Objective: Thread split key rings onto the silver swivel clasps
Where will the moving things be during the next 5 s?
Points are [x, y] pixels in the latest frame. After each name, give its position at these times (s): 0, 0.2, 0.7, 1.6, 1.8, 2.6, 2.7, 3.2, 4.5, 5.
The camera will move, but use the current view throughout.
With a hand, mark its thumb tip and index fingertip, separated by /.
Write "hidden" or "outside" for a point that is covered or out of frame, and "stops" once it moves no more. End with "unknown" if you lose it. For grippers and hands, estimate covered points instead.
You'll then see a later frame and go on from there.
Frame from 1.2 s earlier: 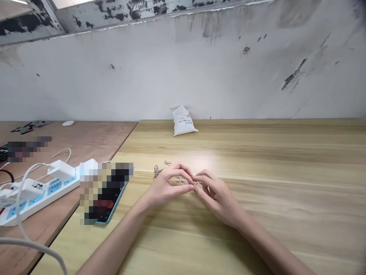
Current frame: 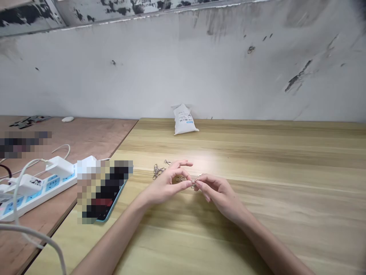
split key ring: hidden hidden hidden hidden hidden hidden hidden hidden [194, 186] [191, 178]
left hand: [192, 184]/[192, 187] [193, 181]/[193, 185] [189, 181]/[190, 183] [190, 182]/[193, 185] [190, 183]/[192, 185] [184, 177]/[187, 180] [183, 175]/[186, 178] [189, 182]/[194, 184] [191, 186]/[193, 190] [187, 179]/[189, 183]

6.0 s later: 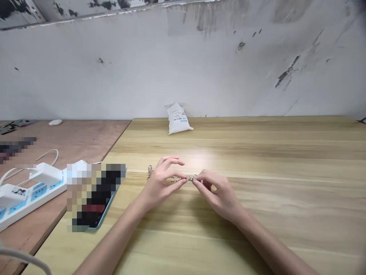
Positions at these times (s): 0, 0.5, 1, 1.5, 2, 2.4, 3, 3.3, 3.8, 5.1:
silver swivel clasp: [192, 179] [191, 182] [191, 187] [204, 168] hidden hidden hidden hidden hidden hidden
silver swivel clasp: [162, 162] [162, 162] [162, 162] [163, 164] [163, 165] [170, 167] [189, 182] [190, 181] [191, 184] [190, 186]
split key ring: [188, 178] [187, 180] [187, 187] [178, 180] hidden hidden hidden hidden hidden hidden
left hand: [185, 179]/[188, 182] [184, 181]/[184, 185] [187, 188]/[187, 191] [176, 181]/[176, 180] [161, 165]/[162, 165] [172, 167]/[171, 173] [188, 178]/[191, 181] [190, 183]/[193, 181] [188, 182]/[193, 183] [184, 183]/[187, 186]
right hand: [195, 181]/[193, 188] [198, 183]/[193, 186] [199, 190]/[189, 187] [207, 169]/[205, 170] [205, 173]/[202, 173] [202, 178]/[196, 175] [192, 186]/[189, 192] [195, 181]/[194, 192] [192, 184]/[194, 199] [191, 188]/[196, 203]

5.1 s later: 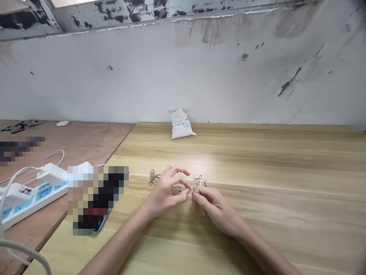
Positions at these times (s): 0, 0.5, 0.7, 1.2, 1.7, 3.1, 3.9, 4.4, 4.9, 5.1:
silver swivel clasp: [193, 192] [191, 187] [191, 191] [205, 178] [205, 178] hidden hidden hidden hidden hidden
silver swivel clasp: hidden hidden hidden hidden [152, 173] [154, 175] [186, 195] [185, 194] stops
left hand: [186, 189]/[190, 191] [186, 188]/[187, 191] [189, 193]/[189, 196] [169, 181]/[172, 183] [151, 172]/[152, 170] [156, 172]/[153, 174] [189, 193]/[187, 193] [182, 192]/[186, 194] [180, 189]/[182, 193] [179, 185]/[180, 188]
right hand: [193, 194]/[198, 210] [201, 191]/[195, 189] [197, 202]/[187, 198] [208, 179]/[204, 179] [209, 177]/[205, 177] [179, 201]/[177, 194] [189, 191]/[184, 190] [189, 193]/[187, 196] [189, 193]/[185, 197] [192, 190]/[188, 195]

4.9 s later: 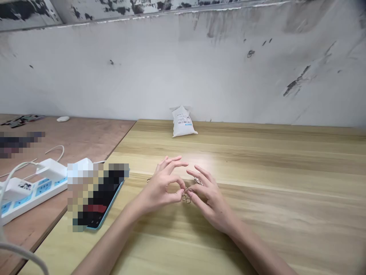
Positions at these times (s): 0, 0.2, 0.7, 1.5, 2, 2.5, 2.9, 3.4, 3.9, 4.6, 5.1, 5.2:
silver swivel clasp: [186, 192] [185, 191] [188, 192] [190, 186] [189, 187] [207, 175] hidden hidden hidden hidden hidden hidden
left hand: [181, 188]/[183, 192] [180, 184]/[181, 187] [183, 188]/[186, 192] [186, 184]/[189, 187] [186, 191]/[187, 194] [178, 189]/[181, 189] [181, 205]/[187, 194] [178, 196]/[184, 193] [177, 197]/[182, 193] [175, 206]/[183, 199] [162, 202]/[172, 187] [154, 190]/[161, 176]
right hand: [190, 192]/[186, 196] [193, 189]/[189, 194] [192, 192]/[188, 196] [193, 189]/[189, 189] [198, 189]/[189, 190] [214, 175]/[209, 173] [199, 187]/[193, 177] [190, 212]/[183, 200] [185, 201]/[183, 201] [187, 197]/[183, 196] [193, 193]/[191, 196] [192, 197]/[187, 194]

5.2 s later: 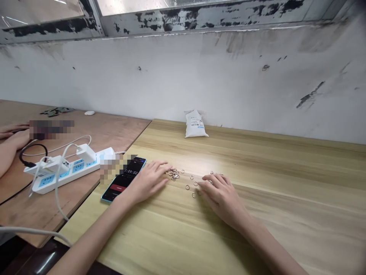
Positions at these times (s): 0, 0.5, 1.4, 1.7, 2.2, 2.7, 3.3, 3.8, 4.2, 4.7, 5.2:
silver swivel clasp: hidden [171, 170] [166, 170] [179, 168] [197, 174] [196, 183] [200, 180] [197, 183] [193, 182] [198, 181] [198, 182]
left hand: [168, 180]/[174, 169] [169, 169]/[169, 170] [163, 165]/[162, 167] [179, 167]/[178, 169] [196, 174]/[196, 178] [194, 180]/[199, 181] [197, 182]/[198, 184] [194, 184]/[198, 186] [190, 178]/[191, 180] [192, 178]/[195, 181] [194, 180]/[196, 183]
right hand: [202, 190]/[197, 187] [178, 203]/[177, 180] [182, 171]/[178, 167] [196, 179]/[189, 174] [199, 177]/[194, 179] [197, 182]/[191, 183] [200, 180]/[197, 183] [200, 183]/[197, 187] [197, 186]/[193, 185] [198, 182]/[198, 180] [201, 183]/[199, 186]

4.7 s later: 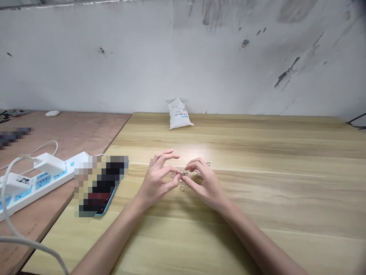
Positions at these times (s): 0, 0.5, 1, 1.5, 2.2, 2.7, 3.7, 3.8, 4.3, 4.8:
silver swivel clasp: [184, 175] [185, 177] [180, 176] [180, 180] [204, 164] hidden hidden hidden hidden hidden
silver swivel clasp: hidden hidden hidden hidden [157, 170] [161, 168] [192, 173] [192, 172] [190, 173] [183, 176]
left hand: [178, 173]/[181, 176] [180, 174]/[182, 177] [178, 176]/[179, 179] [177, 176]/[177, 179] [153, 170]/[156, 168] [157, 167]/[157, 169] [186, 175]/[189, 174] [186, 173]/[184, 175] [190, 175]/[188, 178] [180, 172]/[183, 174]
right hand: [184, 177]/[184, 174] [187, 177]/[186, 180] [189, 178]/[182, 178] [183, 187]/[181, 193] [209, 162]/[205, 162] [197, 169]/[191, 170] [195, 169]/[195, 183] [196, 169]/[195, 184] [194, 173]/[193, 186] [194, 182]/[190, 181]

